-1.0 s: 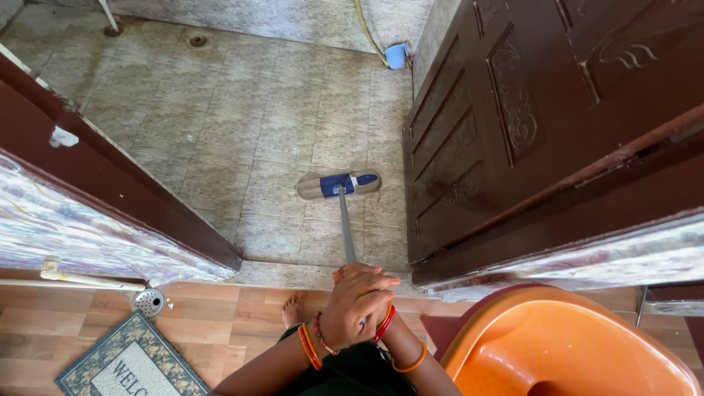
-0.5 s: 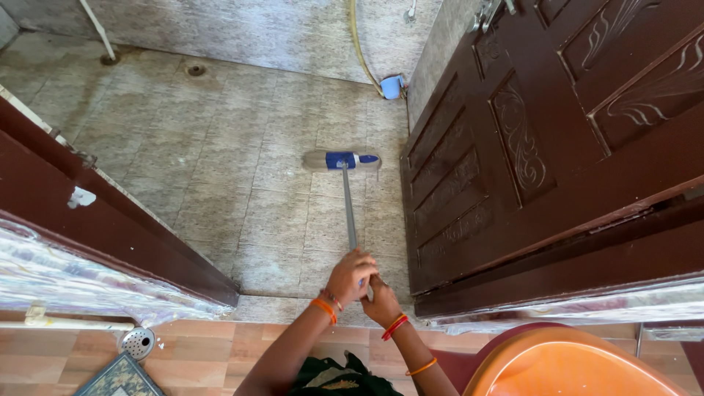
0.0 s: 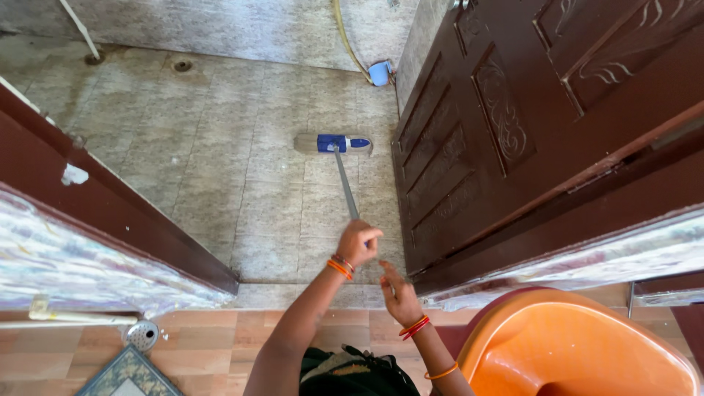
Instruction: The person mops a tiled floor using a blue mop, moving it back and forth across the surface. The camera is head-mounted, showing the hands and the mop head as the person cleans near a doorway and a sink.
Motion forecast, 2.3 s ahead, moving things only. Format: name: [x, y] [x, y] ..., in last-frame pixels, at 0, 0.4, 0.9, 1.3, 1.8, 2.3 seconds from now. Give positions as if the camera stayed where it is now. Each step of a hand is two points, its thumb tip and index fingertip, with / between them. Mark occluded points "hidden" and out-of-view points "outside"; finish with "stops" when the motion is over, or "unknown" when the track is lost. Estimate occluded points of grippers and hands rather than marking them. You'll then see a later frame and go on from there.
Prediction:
blue flat mop with grey handle: [338, 154] [342, 241] [335, 219] [323, 160] [324, 179] [331, 317]
left hand: [375, 236]/[379, 237] [417, 353]/[427, 344] [392, 308]/[392, 297] [359, 259]/[359, 255] [371, 280]/[371, 279] outside
right hand: [384, 280]/[383, 262] [445, 340]/[432, 319] [404, 335]/[377, 346] [350, 280]/[350, 276] [367, 319]/[366, 311] outside

